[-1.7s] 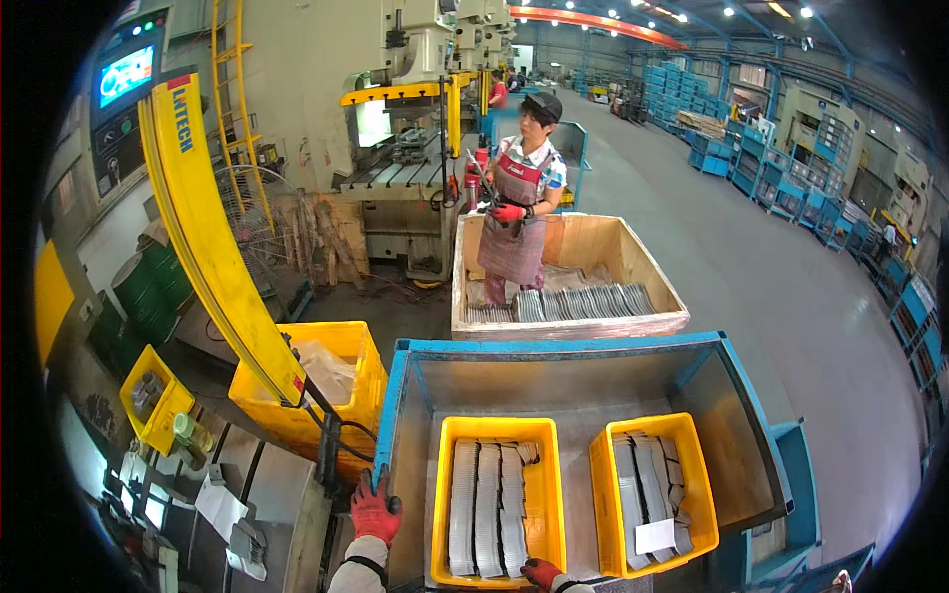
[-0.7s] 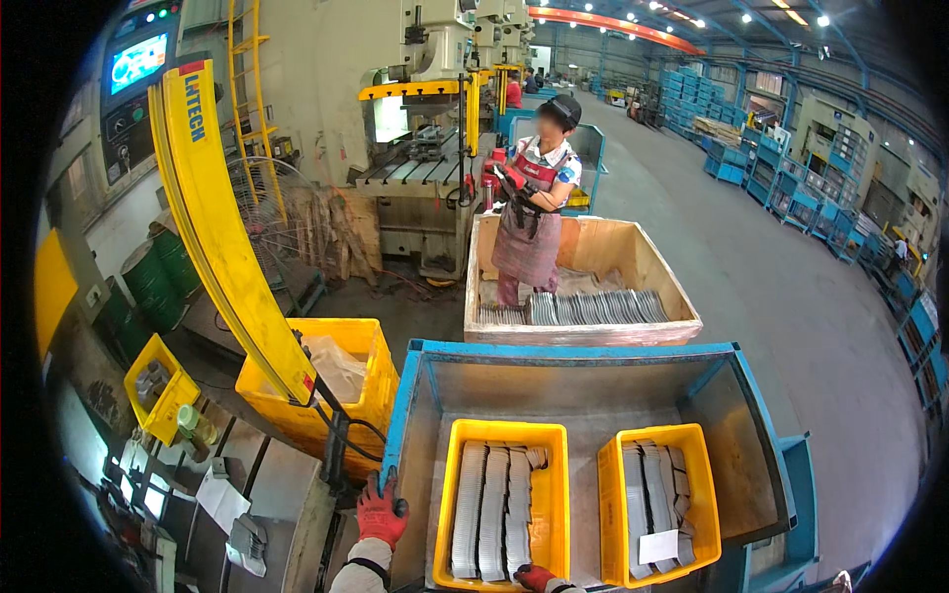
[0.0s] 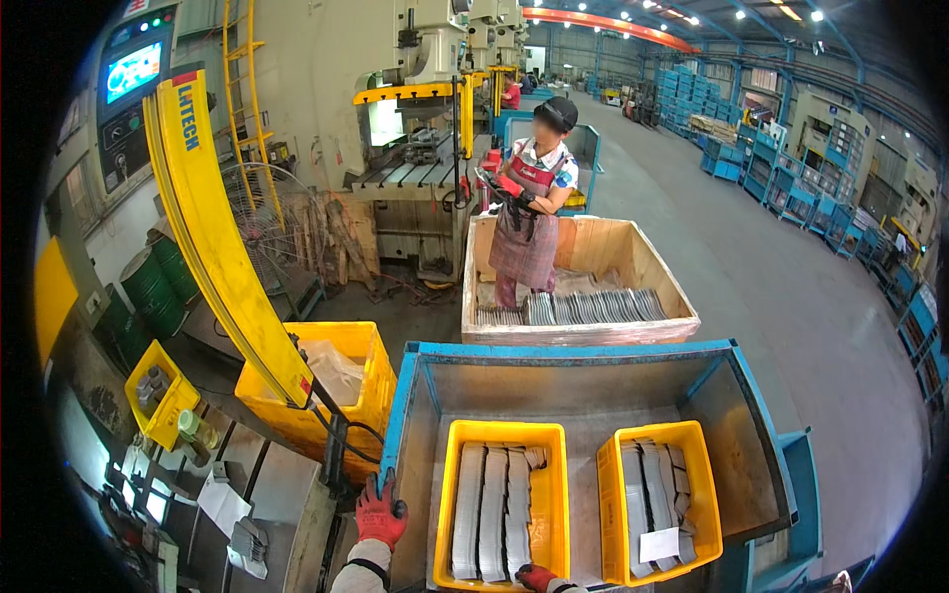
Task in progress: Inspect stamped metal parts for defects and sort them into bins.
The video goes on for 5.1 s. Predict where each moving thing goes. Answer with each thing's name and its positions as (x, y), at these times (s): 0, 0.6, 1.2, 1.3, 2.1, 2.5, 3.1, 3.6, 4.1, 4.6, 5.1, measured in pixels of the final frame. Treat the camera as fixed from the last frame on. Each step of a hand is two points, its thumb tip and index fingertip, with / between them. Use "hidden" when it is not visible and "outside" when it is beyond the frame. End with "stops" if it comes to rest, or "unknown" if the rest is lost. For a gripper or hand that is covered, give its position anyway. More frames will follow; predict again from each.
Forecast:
right hand: (523, 592)/(520, 580) (519, 591)/(518, 578) (515, 574)/(519, 574) (515, 574)/(519, 573) (514, 576)/(519, 576) (514, 575)/(519, 575) (512, 576)/(519, 575) (513, 576)/(517, 575) (514, 576)/(520, 575) (520, 568)/(531, 556) (559, 525)/(575, 521)

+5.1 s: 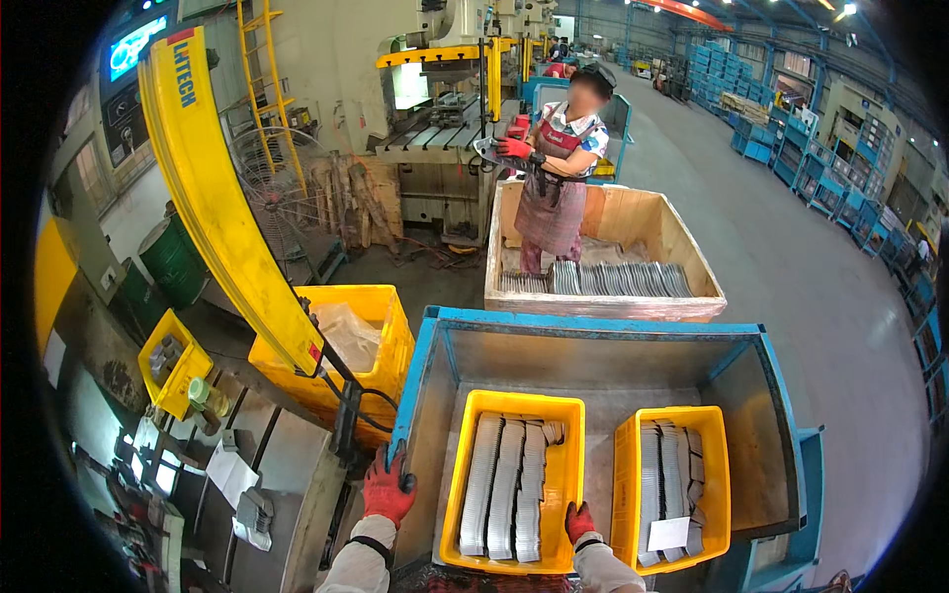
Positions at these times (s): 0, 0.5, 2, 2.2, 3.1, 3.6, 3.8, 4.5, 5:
left hand: (414, 483)/(397, 453) (409, 488)/(392, 458) (404, 488)/(385, 460) (403, 491)/(382, 461) (406, 490)/(386, 461) (406, 495)/(384, 467) (406, 497)/(383, 468) (401, 498)/(380, 481) (402, 499)/(372, 474)
right hand: (568, 505)/(584, 501) (577, 510)/(571, 520) (570, 514)/(573, 517) (572, 514)/(572, 519) (572, 515)/(573, 519) (569, 520)/(573, 521) (571, 522)/(573, 523) (567, 530)/(569, 530) (567, 534)/(568, 535)

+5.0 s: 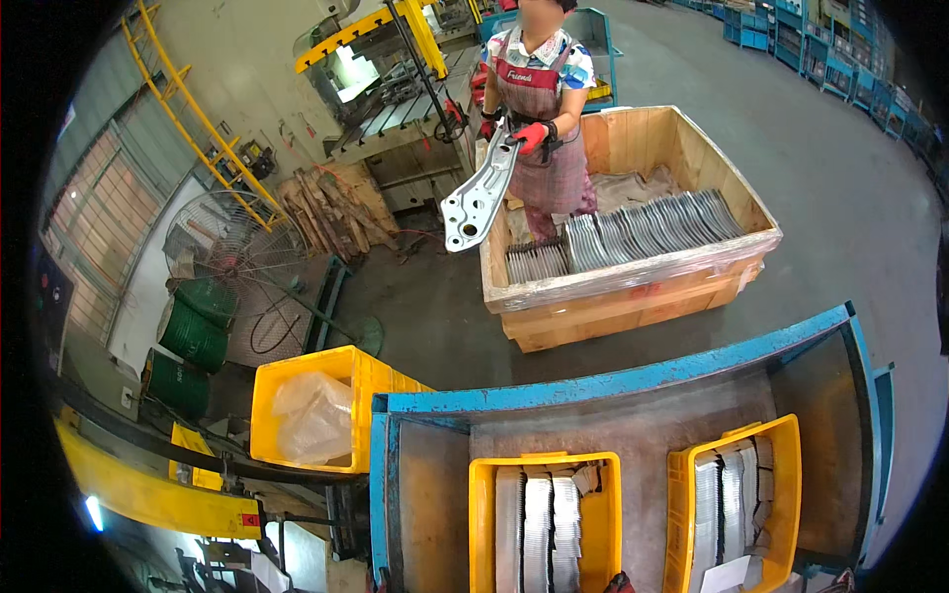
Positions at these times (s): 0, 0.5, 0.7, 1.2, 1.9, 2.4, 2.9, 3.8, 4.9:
right hand: (614, 579)/(618, 576) (613, 585)/(621, 580) (615, 587)/(622, 579) (621, 588)/(628, 580) (618, 575)/(620, 578) (616, 566)/(616, 570) (618, 562)/(615, 569) stops

